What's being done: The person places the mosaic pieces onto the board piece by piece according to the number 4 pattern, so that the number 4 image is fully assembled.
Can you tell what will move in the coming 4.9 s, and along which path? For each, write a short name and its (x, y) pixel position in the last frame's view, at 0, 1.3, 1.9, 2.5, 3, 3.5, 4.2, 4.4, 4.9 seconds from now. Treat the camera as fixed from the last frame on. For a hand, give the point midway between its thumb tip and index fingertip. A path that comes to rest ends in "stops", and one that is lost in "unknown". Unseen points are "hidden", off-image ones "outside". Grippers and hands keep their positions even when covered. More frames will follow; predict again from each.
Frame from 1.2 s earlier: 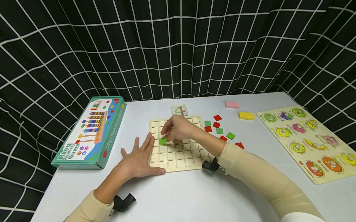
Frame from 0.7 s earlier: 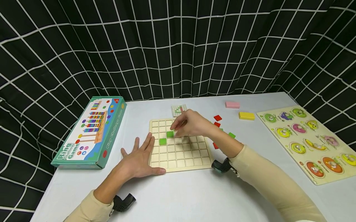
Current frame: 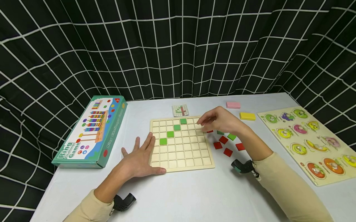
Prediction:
green square tile: (220, 133) (220, 133) (220, 131) (220, 131) (219, 132) (215, 133) (198, 136) (193, 137) (179, 142)
right hand: (203, 127) (222, 131) (223, 132) (223, 132) (222, 132) (218, 134) (201, 137) (197, 138) (183, 143)

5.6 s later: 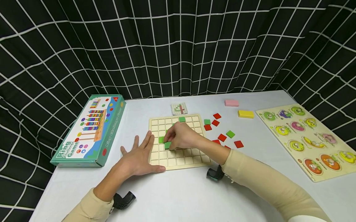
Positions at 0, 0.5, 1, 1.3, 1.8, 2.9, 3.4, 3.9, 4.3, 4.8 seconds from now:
right hand: (172, 146) (168, 147) (167, 148) (167, 148) (168, 147) (192, 124) (214, 121) (226, 125) (230, 129) (232, 135)

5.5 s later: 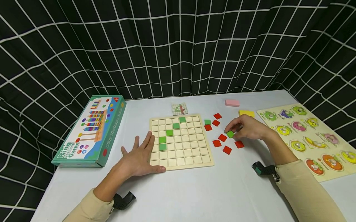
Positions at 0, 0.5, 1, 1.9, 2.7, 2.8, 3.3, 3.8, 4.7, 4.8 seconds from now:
bright green square tile: (230, 134) (229, 132) (225, 131) (207, 134) (188, 139) (187, 139) (176, 143) (172, 145) stops
right hand: (232, 135) (231, 133) (227, 132) (210, 134) (192, 140) (189, 141) (179, 145) (175, 147) stops

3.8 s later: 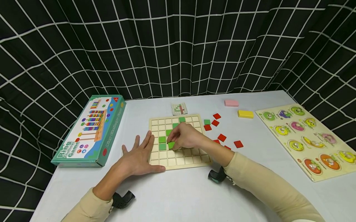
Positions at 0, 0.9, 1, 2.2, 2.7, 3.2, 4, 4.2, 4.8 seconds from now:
right hand: (174, 147) (174, 148) (174, 148) (197, 128) (207, 121) (211, 121) stops

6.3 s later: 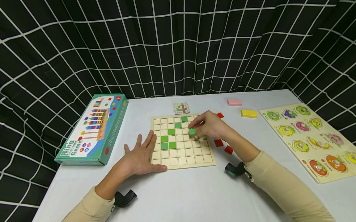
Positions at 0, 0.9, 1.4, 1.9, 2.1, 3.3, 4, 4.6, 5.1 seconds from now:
green square tile: (192, 131) (183, 143) (182, 144) stops
right hand: (196, 133) (189, 144) (187, 145) (185, 146) (185, 146) (195, 138) (212, 126) (221, 122) (221, 123)

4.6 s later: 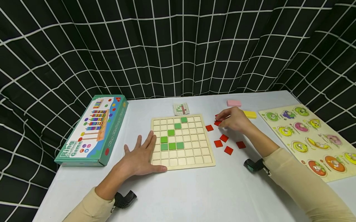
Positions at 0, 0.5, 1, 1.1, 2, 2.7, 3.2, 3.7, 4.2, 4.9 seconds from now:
red square tile: (217, 123) (217, 123) (218, 123) (218, 123) (210, 123) (197, 123) (189, 125) (184, 125) stops
right hand: (221, 123) (221, 123) (221, 123) (222, 123) (215, 123) (203, 124) (194, 125) (190, 125) stops

